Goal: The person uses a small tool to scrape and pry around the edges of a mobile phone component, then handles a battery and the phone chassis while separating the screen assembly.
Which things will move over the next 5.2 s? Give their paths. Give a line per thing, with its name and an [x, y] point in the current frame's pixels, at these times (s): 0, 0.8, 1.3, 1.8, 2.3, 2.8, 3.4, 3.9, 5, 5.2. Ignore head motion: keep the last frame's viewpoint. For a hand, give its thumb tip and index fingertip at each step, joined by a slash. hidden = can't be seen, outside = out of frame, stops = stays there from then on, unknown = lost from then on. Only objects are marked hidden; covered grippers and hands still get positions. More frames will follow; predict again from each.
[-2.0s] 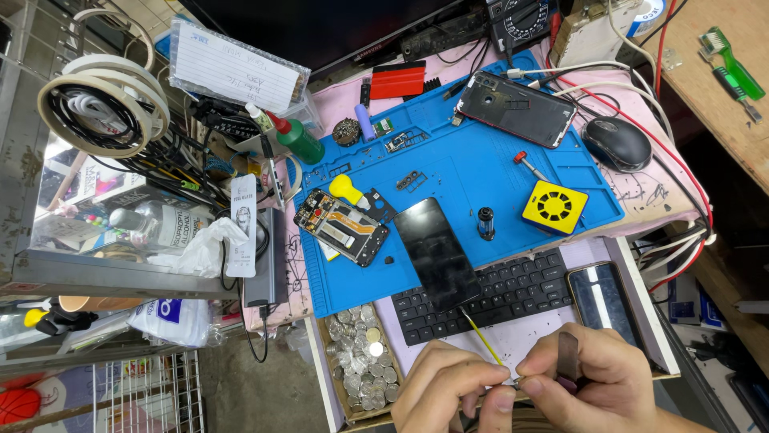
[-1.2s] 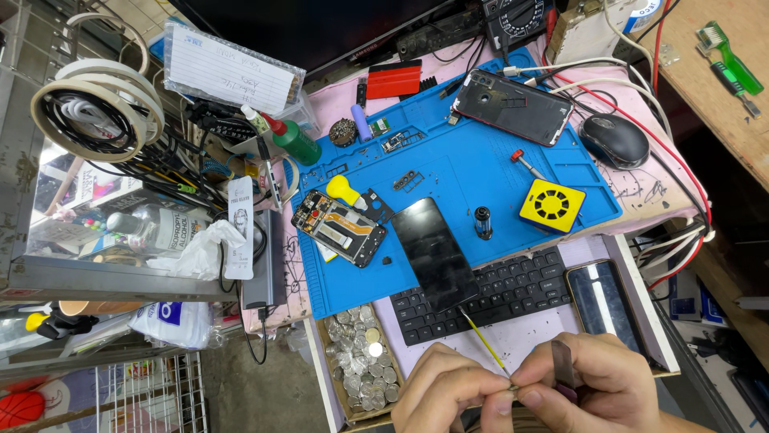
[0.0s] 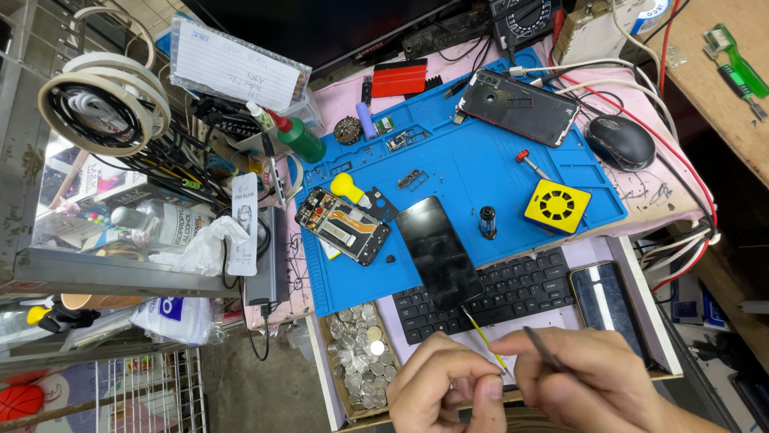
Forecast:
pink-handled metal tweezers: [546, 352] [487, 352] [494, 354] [519, 337] [529, 349] [544, 362] [506, 356] [500, 352] [537, 345] [538, 344]
tiny thin phone component: [501, 375] [497, 369] [503, 371] [501, 358] [506, 372] [510, 376] [498, 359] hidden [505, 364] [507, 363]
left hand: [498, 371]/[492, 369] [485, 361]/[483, 362] [486, 358]/[484, 360] [492, 356]/[488, 359] [498, 362]/[495, 367] [502, 368]/[500, 367] [487, 350]/[485, 348] [488, 347]/[483, 346] [499, 359]/[493, 358] [499, 359]/[496, 357]
right hand: [545, 381]/[509, 349] [520, 381]/[515, 359] [521, 379]/[524, 363] [530, 372]/[507, 337] [521, 374]/[516, 366] [524, 379]/[523, 364] [528, 377]/[509, 370] [511, 371]/[503, 375] [519, 372]/[517, 356] [523, 370]/[521, 359]

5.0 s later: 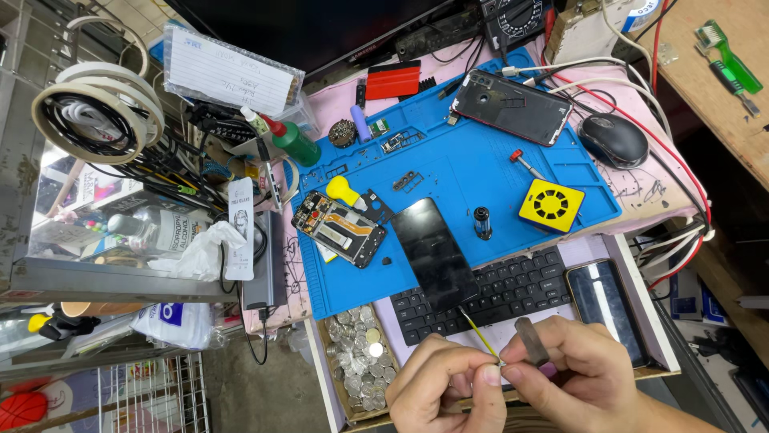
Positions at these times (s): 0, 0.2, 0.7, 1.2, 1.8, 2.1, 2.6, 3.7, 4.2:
pink-handled metal tweezers: [533, 345] [534, 345] [538, 352] [540, 367] [502, 361] [494, 285] [574, 197] [579, 183] [579, 183]
tiny thin phone component: [501, 364] [503, 364] [507, 374] [506, 382] hidden hidden hidden hidden [441, 322]
left hand: [494, 360]/[489, 359] [494, 360]/[491, 358] [502, 371]/[492, 366] [501, 376]/[494, 373] [496, 361]/[488, 358] [453, 355]/[449, 357] [396, 331]/[400, 344] [425, 287]/[421, 300] [430, 319]/[429, 318]
right hand: [516, 373]/[513, 357] [519, 371]/[517, 359] [522, 378]/[523, 368] [521, 386]/[524, 371] [524, 386]/[510, 376] [514, 320]/[505, 313] [583, 221]/[587, 196] [484, 290]/[482, 270] [454, 335]/[444, 312]

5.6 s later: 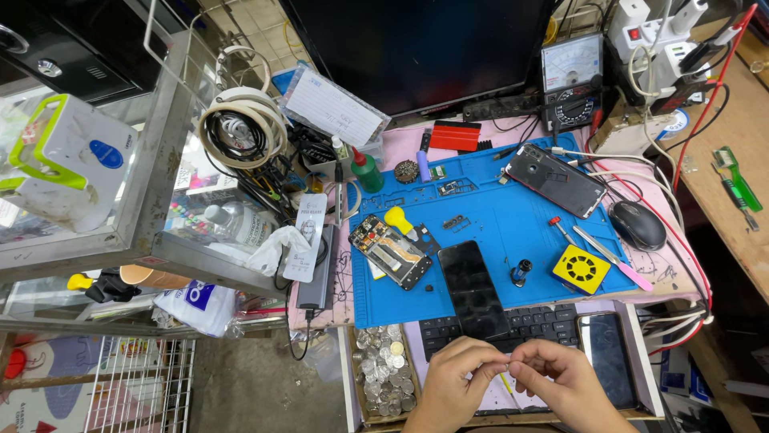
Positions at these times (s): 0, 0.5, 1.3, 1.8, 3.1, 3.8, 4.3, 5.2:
black smartphone: [473, 291] [473, 291] [477, 294] [478, 291] [493, 287] stops
small black glue bottle: [520, 272] [520, 272] [520, 272] [520, 272] [537, 305] [512, 337] [520, 328] [524, 233]
left hand: [503, 367]/[502, 360] [459, 332]/[456, 328] [439, 305]/[439, 301] [442, 292]/[443, 288] [504, 275]/[502, 273] [503, 316]/[507, 314] [487, 311]/[485, 308] [448, 310]/[444, 306]
right hand: [515, 371]/[514, 366] [514, 338]/[511, 330] [511, 324]/[501, 328] [520, 326]/[518, 318] [521, 311]/[534, 286] [512, 343]/[507, 329] [507, 333]/[505, 314] [536, 242]/[544, 208]

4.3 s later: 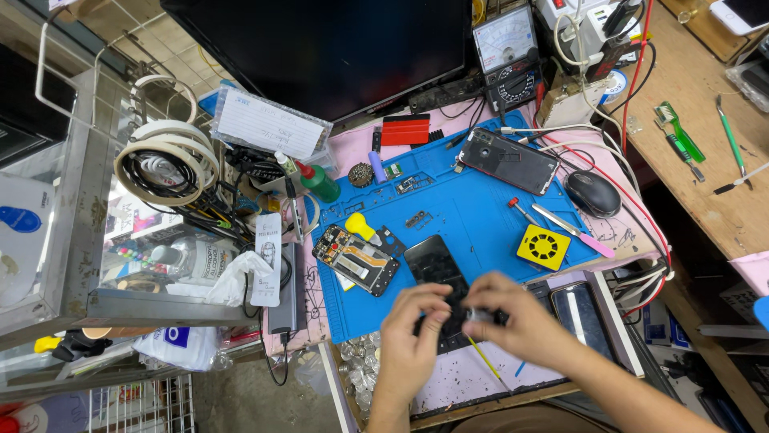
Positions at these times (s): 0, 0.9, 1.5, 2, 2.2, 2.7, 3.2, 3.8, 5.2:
black smartphone: [439, 277] [439, 277] [439, 277] [439, 277] [424, 293] [432, 297] [453, 308] [439, 296] [490, 334]
small black glue bottle: [485, 316] [477, 220] stops
left hand: [442, 309]/[440, 307] [406, 314]/[402, 311] [394, 316]/[391, 314] [380, 333]/[377, 331] [380, 337]/[378, 335] [391, 334]/[389, 331] [400, 331]/[397, 329] [400, 326]/[397, 326] [437, 273]/[435, 270]
right hand: [468, 326]/[464, 306] [485, 230]/[487, 195] [564, 358]/[581, 348] [475, 359]/[481, 341] [475, 316]/[467, 319] [480, 308]/[469, 314] [499, 316]/[482, 325] [473, 318]/[456, 312] [531, 367]/[533, 344]

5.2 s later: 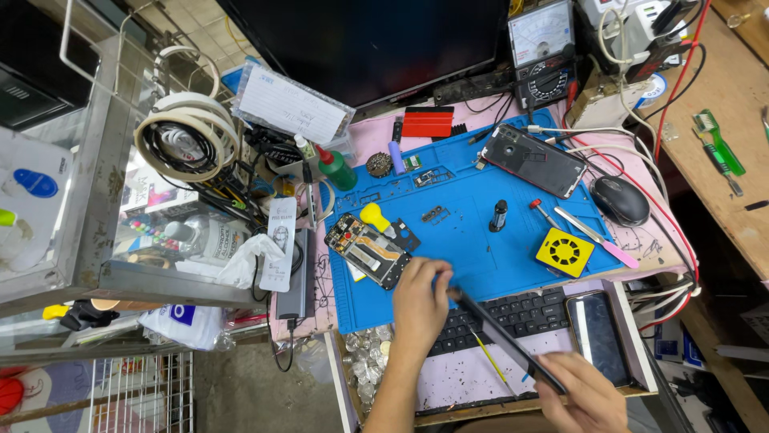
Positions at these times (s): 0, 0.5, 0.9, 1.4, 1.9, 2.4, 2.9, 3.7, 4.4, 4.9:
black smartphone: [507, 340] [523, 338] [519, 334] [515, 338] [511, 357] [490, 327] [492, 331] [458, 290] [458, 293] [475, 313]
left hand: [449, 272]/[447, 269] [480, 255]/[483, 250] [478, 254]/[474, 253] [463, 260]/[465, 254] [481, 260]/[491, 242] [431, 319]/[437, 279] [465, 332]/[464, 321] [445, 285]/[459, 281] [449, 290]/[458, 287] [455, 307]/[471, 301]
right hand: [539, 375]/[543, 352] [553, 385]/[563, 356] [544, 378]/[553, 352] [544, 381]/[551, 355] [542, 388]/[550, 369] [538, 354]/[524, 341] [531, 303]/[515, 305] [491, 346]/[480, 308] [490, 344]/[481, 311] [501, 317]/[500, 264]

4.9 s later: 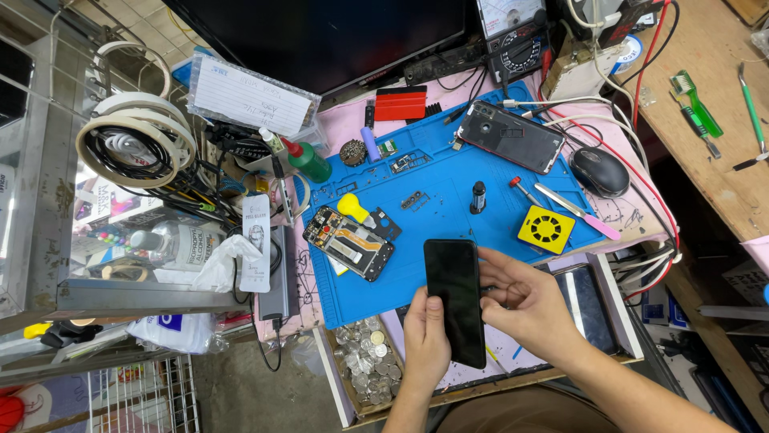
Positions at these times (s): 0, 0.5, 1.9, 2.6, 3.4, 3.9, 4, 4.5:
black smartphone: [455, 302] [470, 315] [467, 317] [433, 279] [454, 272] [455, 291] stops
left hand: [436, 296]/[453, 288] [444, 301]/[455, 294] [485, 289]/[456, 271] [413, 248]/[390, 226] [483, 318]/[427, 243] [478, 338]/[427, 263] stops
right hand: [483, 303]/[479, 248] [508, 275]/[500, 265] [515, 308]/[476, 290] [473, 334]/[458, 280] [480, 304]/[473, 266] [479, 290]/[473, 227] [478, 298]/[474, 232] [479, 279]/[477, 237]

